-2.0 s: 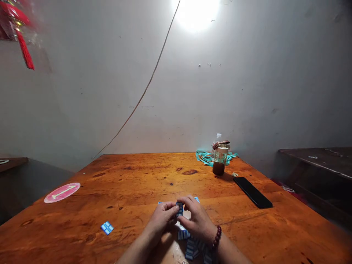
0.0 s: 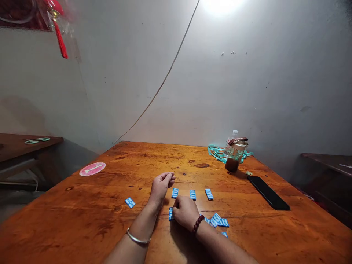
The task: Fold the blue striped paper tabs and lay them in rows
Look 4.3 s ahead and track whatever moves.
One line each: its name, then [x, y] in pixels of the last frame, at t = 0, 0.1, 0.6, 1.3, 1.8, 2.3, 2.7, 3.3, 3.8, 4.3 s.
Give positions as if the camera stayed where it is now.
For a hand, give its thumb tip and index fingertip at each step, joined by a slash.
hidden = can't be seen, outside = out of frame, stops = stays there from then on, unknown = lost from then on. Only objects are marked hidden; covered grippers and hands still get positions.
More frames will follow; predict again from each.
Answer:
stack of blue striped paper tabs: hidden hidden hidden hidden hidden [204, 206] [205, 200] [205, 196] [199, 202] [199, 200]
left hand: [173, 173]/[174, 174] [174, 174]/[175, 175] [176, 176]/[177, 176] [192, 190]/[194, 192] [198, 222]/[199, 219] [198, 222]/[200, 221] [199, 226]/[200, 224] [198, 217]/[200, 219] [201, 196]/[199, 199] [199, 193]/[199, 191]
right hand: [178, 207]/[175, 208] [177, 208]/[175, 208] [189, 198]/[186, 193] [207, 213]/[204, 214] [207, 218]/[203, 214] [209, 203]/[206, 204] [208, 196]/[208, 198] [208, 192]/[210, 194] [200, 197]/[204, 200] [201, 196]/[203, 199]

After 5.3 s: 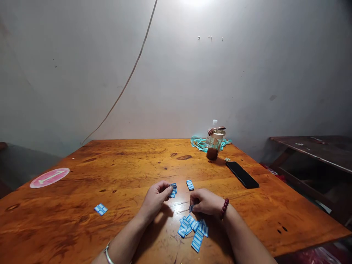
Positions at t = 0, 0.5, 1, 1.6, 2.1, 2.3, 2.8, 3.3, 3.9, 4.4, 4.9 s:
right hand: [196, 210]/[194, 208] [179, 186]/[179, 196] [184, 184]/[178, 197] [193, 184]/[192, 189] [188, 204]/[187, 202] [188, 198]/[187, 199] [180, 191]/[181, 192] [179, 189]/[183, 192] [179, 189]/[181, 194] [179, 191]/[181, 194] [201, 212]/[197, 203]

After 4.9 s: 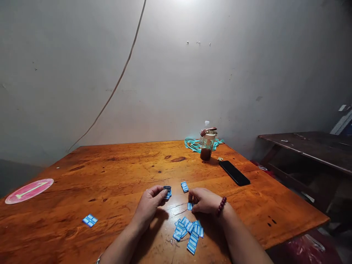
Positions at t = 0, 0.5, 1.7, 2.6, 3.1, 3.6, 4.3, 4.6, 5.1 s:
stack of blue striped paper tabs: [167, 191] [171, 193] [167, 191] [172, 196] stops
left hand: [168, 190]/[169, 192] [172, 192]/[171, 195] [166, 189]/[167, 190] [172, 192]/[173, 198] [172, 193]/[172, 198] [173, 195]/[174, 200] [170, 190]/[173, 193] stops
right hand: [196, 212]/[192, 204] [172, 193]/[177, 197] [185, 214]/[184, 212] [176, 195]/[177, 191] [172, 196]/[175, 193] [173, 196]/[173, 190] [170, 196]/[176, 196] [173, 196]/[173, 197] [172, 196]/[174, 194]

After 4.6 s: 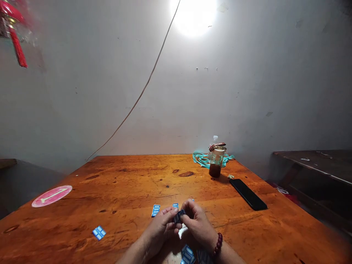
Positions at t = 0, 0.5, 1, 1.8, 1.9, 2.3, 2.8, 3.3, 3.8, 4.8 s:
stack of blue striped paper tabs: [179, 216] [180, 215] [180, 213] [181, 210] [182, 209] [181, 213] [179, 214] [177, 236] [177, 235] [178, 232]
left hand: [178, 208]/[181, 211] [181, 211]/[181, 213] [179, 212]/[181, 212] [179, 210]/[182, 209] [179, 210]/[182, 210] [182, 214]/[183, 216] [179, 209]/[179, 215] [165, 197]/[166, 198] [169, 208]/[171, 211] [152, 247]/[155, 233]
right hand: [182, 215]/[182, 215] [181, 214]/[184, 212] [179, 216]/[178, 208] [184, 207]/[187, 209] [185, 207]/[186, 209] [183, 211]/[185, 214] [184, 209]/[186, 212] [183, 227]/[180, 230] [183, 226]/[180, 227] [181, 218]/[179, 214]

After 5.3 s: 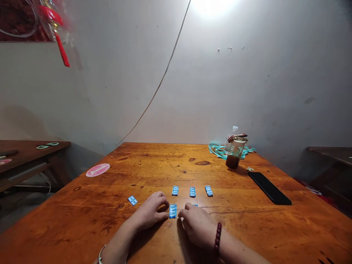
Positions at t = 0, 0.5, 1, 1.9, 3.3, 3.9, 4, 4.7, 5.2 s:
bunch of blue striped paper tabs: [215, 230] [215, 230] [215, 230] [215, 230] [235, 255] [227, 248] [222, 246] [218, 248] [222, 249]
left hand: [166, 215]/[168, 210] [169, 214]/[171, 209] [166, 208]/[169, 209] [164, 195]/[167, 194] [213, 233]/[218, 237] [209, 222]/[212, 225] [207, 221]/[209, 224] [204, 221]/[205, 222] [204, 220]/[207, 222]
right hand: [186, 220]/[182, 221] [183, 216]/[177, 217] [183, 210]/[179, 213] [203, 198]/[196, 195] [228, 239]/[220, 229] [210, 218]/[208, 220] [208, 219]/[205, 218] [211, 220]/[207, 213] [210, 219]/[211, 222]

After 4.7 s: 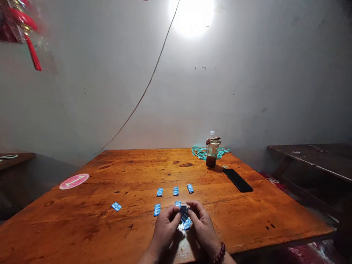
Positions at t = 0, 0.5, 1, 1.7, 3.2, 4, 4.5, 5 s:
bunch of blue striped paper tabs: [184, 215] [186, 214] [186, 215] [175, 207] [183, 216] [180, 216] [184, 227] [182, 230]
left hand: [184, 212]/[185, 214] [183, 210]/[186, 213] [185, 213]/[189, 213] [175, 206]/[177, 206] [182, 213]/[185, 219] [180, 211]/[182, 216] [184, 225]/[184, 227] [181, 231]/[182, 231]
right hand: [189, 210]/[186, 206] [188, 210]/[189, 212] [187, 210]/[190, 213] [190, 219]/[189, 219] [183, 215]/[185, 214] [185, 218]/[181, 215] [191, 225]/[188, 228] [191, 227]/[186, 229]

